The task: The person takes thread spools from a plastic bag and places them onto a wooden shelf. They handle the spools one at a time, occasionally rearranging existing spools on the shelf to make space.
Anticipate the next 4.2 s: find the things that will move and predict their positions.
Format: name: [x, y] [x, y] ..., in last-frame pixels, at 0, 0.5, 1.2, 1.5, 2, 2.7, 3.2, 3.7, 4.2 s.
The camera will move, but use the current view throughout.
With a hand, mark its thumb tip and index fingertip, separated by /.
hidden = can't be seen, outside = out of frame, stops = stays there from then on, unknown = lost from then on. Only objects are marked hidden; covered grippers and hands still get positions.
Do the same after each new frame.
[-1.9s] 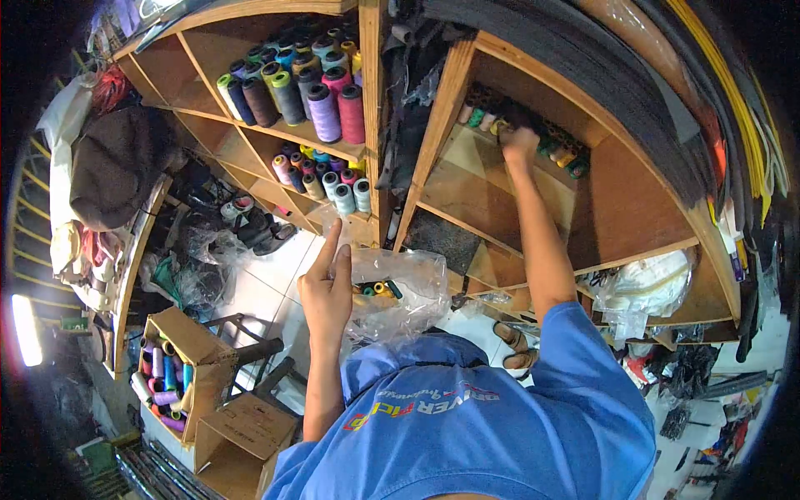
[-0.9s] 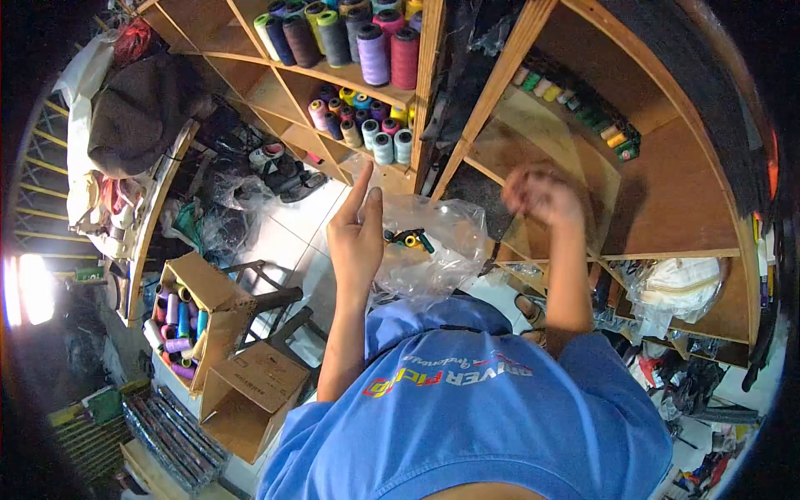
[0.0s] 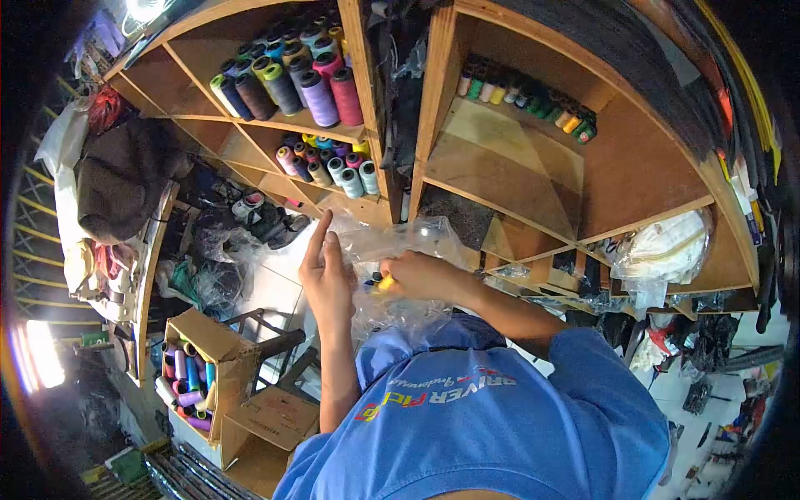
clear plastic bag: [402, 272] [398, 264] [383, 267] [380, 266] [375, 267] [406, 267] [411, 263] [400, 265] [394, 271]
yellow thread spool: [386, 282] [533, 121] [511, 102] stops
yellow thread spool: hidden hidden hidden hidden hidden hidden [411, 266] [535, 105] [521, 106]
left hand: [332, 233]/[330, 217] [327, 225]/[328, 210] [317, 238]/[315, 224] [314, 236]/[314, 223] [312, 234]/[313, 218] [334, 241]/[339, 223] [335, 228]/[340, 215] [329, 231]/[334, 218] [317, 243]/[323, 231]
right hand: [393, 285]/[388, 272] [542, 129]/[541, 109] [513, 100]/[519, 78] [518, 99]/[521, 81] [393, 261]/[375, 254] [340, 249]/[336, 237] [413, 279]/[414, 263] [528, 107]/[535, 116] [515, 113]/[523, 113]

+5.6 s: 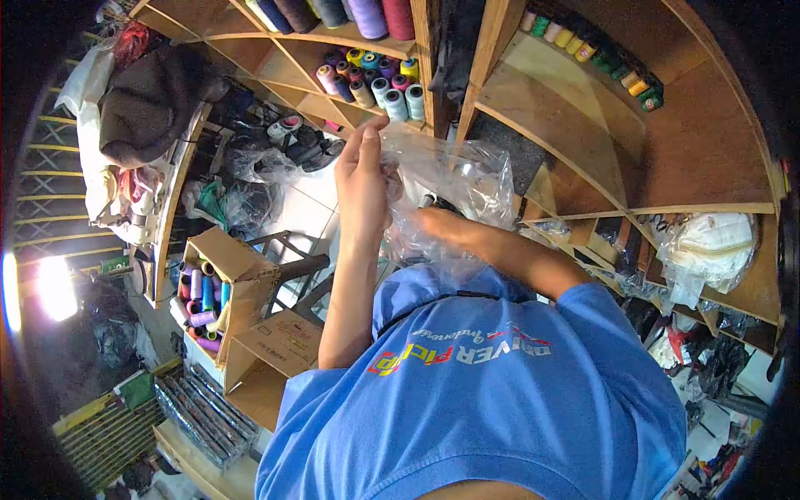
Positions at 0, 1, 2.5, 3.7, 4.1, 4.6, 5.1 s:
clear plastic bag: [448, 194] [468, 192] [452, 190] [463, 212] [467, 217] [485, 223] [456, 202]
yellow thread spool: hidden [534, 151] [598, 59] stops
left hand: [370, 128]/[386, 122] [391, 114]/[406, 113] [377, 125]/[393, 123] [386, 157]/[402, 153] [381, 163]/[400, 160] [403, 155]/[420, 155] [373, 138]/[390, 136]
right hand: [417, 234]/[406, 223] [543, 147]/[525, 125] [501, 156]/[480, 157] [401, 259]/[401, 255] [404, 254]/[403, 247] [421, 250]/[418, 240] [558, 147]/[546, 114]

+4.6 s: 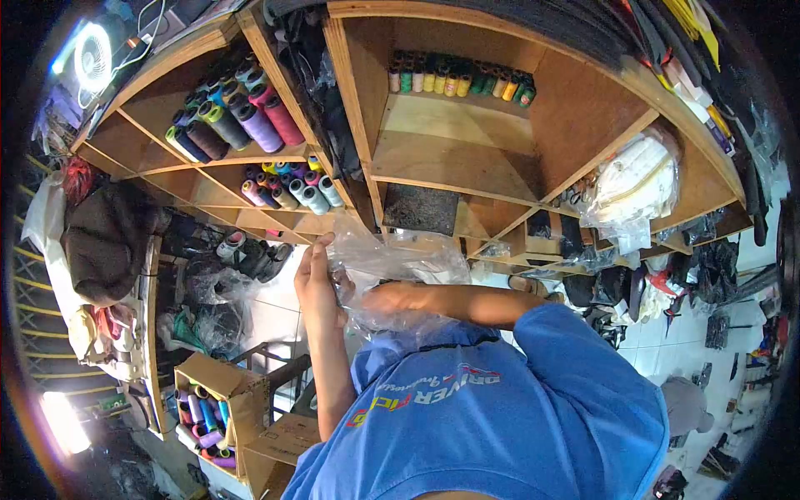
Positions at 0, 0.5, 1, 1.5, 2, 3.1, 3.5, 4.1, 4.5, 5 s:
clear plastic bag: [402, 275] [374, 267] [365, 264] [360, 265] [355, 268] [375, 259] [368, 269] [374, 264] [370, 268] [369, 273]
yellow thread spool: hidden [423, 190] [484, 85] [484, 90] [474, 90] stops
yellow thread spool: hidden hidden hidden hidden hidden hidden hidden [429, 192] [497, 90] [489, 91]
left hand: [317, 246]/[332, 241] [292, 240]/[305, 234] [285, 244]/[298, 240] [280, 251]/[293, 245] [276, 255]/[291, 249] [298, 245]/[312, 240] [293, 257]/[307, 251] [294, 240]/[306, 235] [292, 240]/[305, 236] [290, 254]/[302, 249]
right hand: [377, 318]/[371, 311] [430, 189]/[414, 166] [474, 82]/[487, 69] [473, 91]/[489, 80] [450, 93]/[482, 65] [328, 294]/[323, 296] [345, 287]/[339, 297] [433, 200]/[417, 186] [492, 89]/[503, 87] [483, 94]/[494, 92]

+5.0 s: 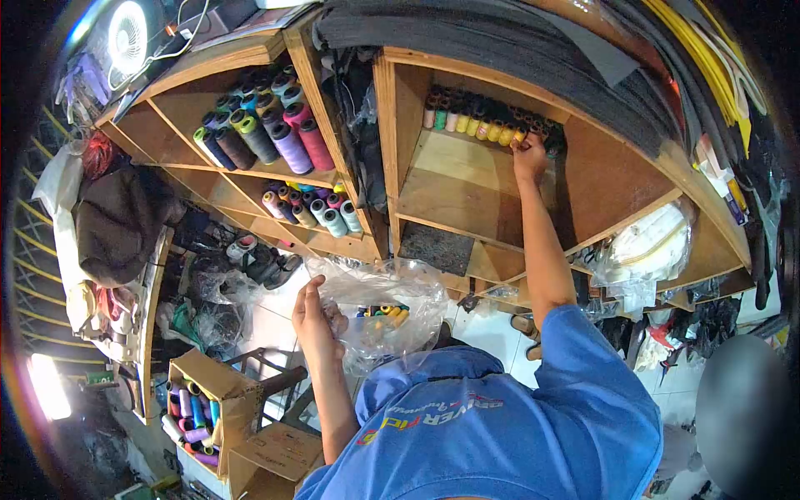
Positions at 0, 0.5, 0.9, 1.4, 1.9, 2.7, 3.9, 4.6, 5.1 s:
clear plastic bag: [385, 312] [377, 309] [382, 311] [378, 324] [374, 320] [400, 289] [380, 298] [381, 303] [383, 306]
left hand: [310, 284]/[322, 280] [306, 275]/[318, 269] [304, 273]/[323, 267] [303, 278]/[322, 275] [292, 280]/[309, 275] [329, 246]/[344, 246] [309, 263]/[321, 258] [310, 259]/[328, 255] [303, 269]/[318, 263]
right hand: [513, 141]/[524, 139] [405, 300]/[385, 289] [364, 327]/[353, 321] [354, 363]/[341, 357] [344, 367]/[331, 358] [542, 154]/[547, 141] [505, 157]/[509, 153] [352, 325]/[348, 319] [355, 326]/[352, 316]

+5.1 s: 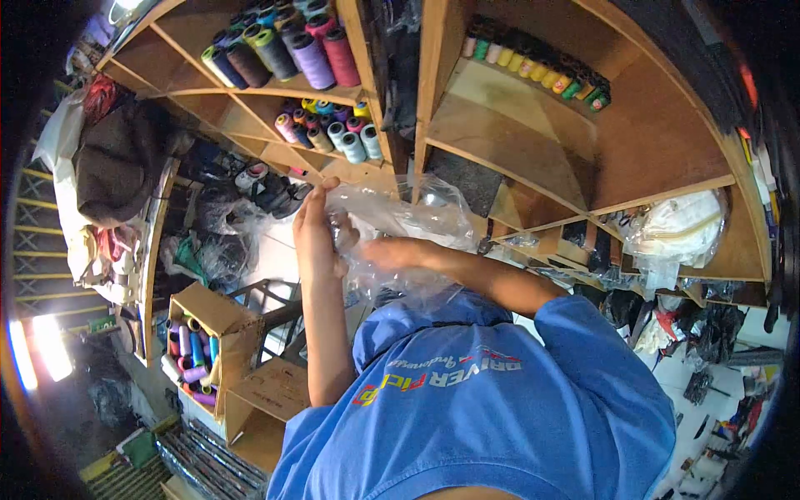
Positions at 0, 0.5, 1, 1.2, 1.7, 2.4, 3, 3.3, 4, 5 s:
clear plastic bag: [406, 237] [412, 217] [403, 227] [401, 228] [399, 224] [413, 242] [432, 237] [425, 230] [405, 233] [411, 235]
golden yellow thread spool: hidden [549, 112] [586, 94] stops
golden yellow thread spool: hidden hidden hidden hidden hidden hidden hidden [519, 170] [592, 100] [591, 102]
left hand: [317, 189]/[335, 184] [331, 162]/[347, 161] [321, 178]/[335, 176] [316, 183]/[332, 182] [321, 182]/[335, 179] [338, 188]/[358, 186] [359, 180]/[376, 179] [356, 172]/[369, 171] [331, 188]/[347, 183] [347, 185]/[364, 184]
right hand: [368, 259]/[365, 248] [557, 118]/[551, 114] [579, 93]/[586, 97] [580, 99]/[586, 100] [571, 110]/[571, 108] [378, 229]/[369, 211] [420, 255]/[420, 241] [533, 179]/[528, 161] [595, 98]/[599, 92] [435, 232]/[414, 227]

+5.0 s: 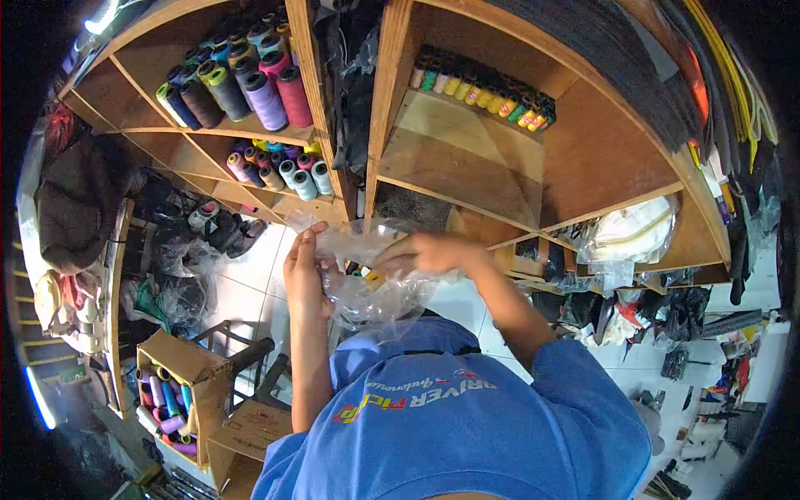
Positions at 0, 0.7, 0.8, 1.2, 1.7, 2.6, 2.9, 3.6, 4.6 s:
clear plastic bag: [372, 275] [392, 284] [398, 285] [409, 288] [393, 273] [360, 272] [359, 271] [379, 274] [359, 272]
green thread spool: hidden hidden hidden hidden [406, 282] [541, 133] [539, 134] [530, 145] [542, 134]
left hand: [306, 231]/[322, 228] [312, 243]/[330, 239] [321, 240]/[339, 237] [339, 238]/[356, 236] [323, 228]/[337, 224] [292, 234]/[307, 230] [293, 235]/[308, 230] [302, 232]/[318, 228] [290, 239]/[307, 236]
right hand: [395, 269]/[373, 265] [349, 279]/[334, 276] [356, 285]/[343, 283] [354, 290]/[347, 289] [420, 289]/[415, 274] [545, 124]/[553, 117] [543, 122]/[555, 118] [542, 127]/[549, 136] [551, 108]/[553, 113]

